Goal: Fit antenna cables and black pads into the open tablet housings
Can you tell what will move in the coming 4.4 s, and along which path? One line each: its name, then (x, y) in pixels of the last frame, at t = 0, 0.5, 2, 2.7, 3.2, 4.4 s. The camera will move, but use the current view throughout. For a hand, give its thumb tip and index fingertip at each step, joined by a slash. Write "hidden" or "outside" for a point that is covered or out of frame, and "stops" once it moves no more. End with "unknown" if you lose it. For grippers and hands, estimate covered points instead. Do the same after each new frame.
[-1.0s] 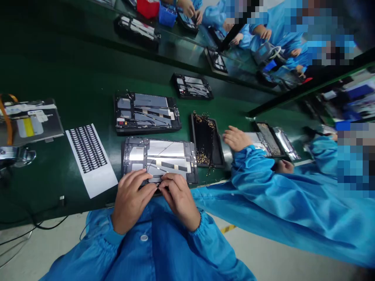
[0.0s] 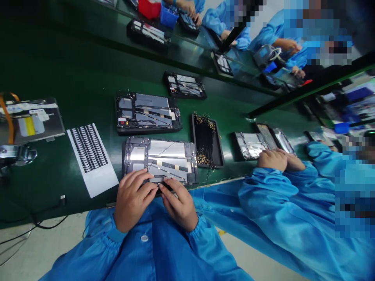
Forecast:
left hand: (154, 187)/(156, 188) (95, 184)/(93, 166) (177, 185)/(178, 183) (182, 184)/(182, 184) (184, 183)/(182, 184) (139, 181)/(125, 160)
right hand: (165, 196)/(159, 187) (109, 179)/(109, 178) (186, 184)/(182, 184) (191, 185)/(189, 183) (189, 183)/(186, 182) (197, 179)/(193, 170)

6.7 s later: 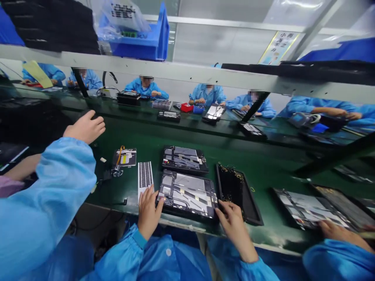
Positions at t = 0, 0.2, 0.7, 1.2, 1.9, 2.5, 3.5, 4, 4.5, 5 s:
left hand: (159, 198)/(159, 192) (144, 192)/(148, 182) (141, 191)/(144, 176) (170, 202)/(172, 194) (177, 203)/(178, 202) (177, 204)/(180, 204) (178, 204)/(180, 205) (151, 195)/(154, 183) (143, 191)/(137, 175) (163, 196)/(165, 190)
right hand: (216, 206)/(216, 200) (181, 192)/(180, 189) (145, 182)/(145, 183) (198, 211)/(195, 211) (182, 205)/(181, 206) (186, 207)/(184, 204) (186, 207)/(182, 202) (160, 192)/(159, 188) (142, 184)/(143, 185) (211, 204)/(208, 203)

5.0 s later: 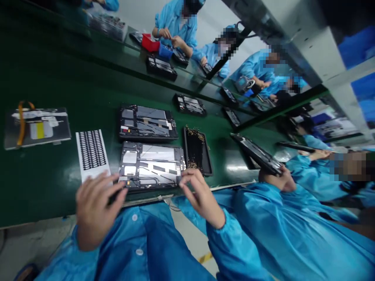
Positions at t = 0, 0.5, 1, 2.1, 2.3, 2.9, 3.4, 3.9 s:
open tablet housing: (152, 165) (152, 165) (152, 165) (152, 165) (152, 165) (157, 171) (147, 118) (147, 118)
left hand: (123, 189)/(124, 181) (170, 187)/(171, 184) (171, 186)/(174, 187) (170, 187)/(176, 187) (171, 187)/(176, 187) (129, 184)/(121, 164) (122, 120)/(117, 107) (132, 131)/(120, 110)
right hand: (184, 185)/(181, 185) (178, 188)/(175, 187) (177, 187)/(173, 187) (181, 188)/(177, 184) (180, 194)/(177, 183) (193, 182)/(188, 172) (180, 124)/(174, 124) (169, 132)/(169, 129)

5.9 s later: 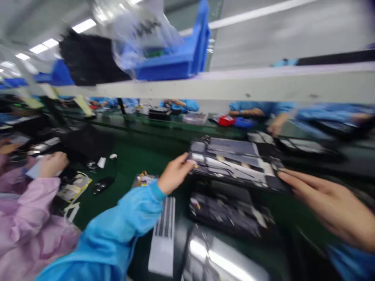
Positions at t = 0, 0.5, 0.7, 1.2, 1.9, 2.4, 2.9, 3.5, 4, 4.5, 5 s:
open tablet housing: (236, 163) outside outside stops
left hand: (196, 163)/(193, 155) outside/(184, 259) (167, 270)/(171, 244) (157, 254)/(157, 221) (160, 254)/(163, 232) outside outside outside outside unknown

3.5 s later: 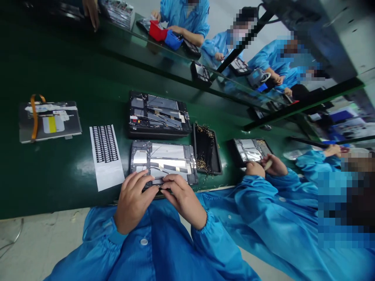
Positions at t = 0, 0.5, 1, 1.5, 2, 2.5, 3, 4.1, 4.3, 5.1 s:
right hand: (164, 191)/(161, 189) (165, 189)/(163, 188) (165, 190)/(161, 188) (164, 198)/(159, 189) (107, 165)/(110, 166) (103, 161)/(106, 162) (196, 189)/(191, 187) (194, 187)/(190, 183) stops

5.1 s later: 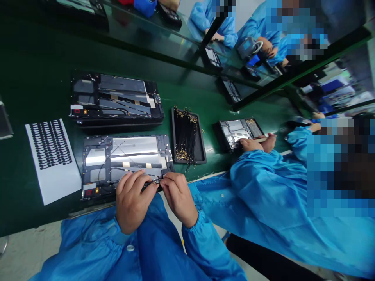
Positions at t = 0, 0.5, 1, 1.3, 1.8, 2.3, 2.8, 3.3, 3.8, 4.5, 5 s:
open tablet housing: (127, 164) (127, 164) (128, 162) (128, 170) (111, 96) (111, 100) stops
left hand: (155, 185)/(155, 189) (149, 191)/(153, 190) (125, 189)/(115, 172) (89, 197)/(67, 176) (62, 99)/(46, 80) (40, 201)/(29, 177) (49, 191)/(39, 163) (57, 192)/(64, 174) (108, 198)/(106, 176) (100, 201)/(90, 183) (112, 198)/(113, 191)
right hand: (164, 186)/(158, 182) (166, 192)/(162, 181) (174, 186)/(174, 172) (175, 180)/(170, 169) (155, 102)/(152, 105) (107, 195)/(104, 196) (63, 169)/(69, 169) (95, 180)/(95, 184) (137, 195)/(132, 193) (112, 202)/(107, 202) (123, 198)/(118, 197)

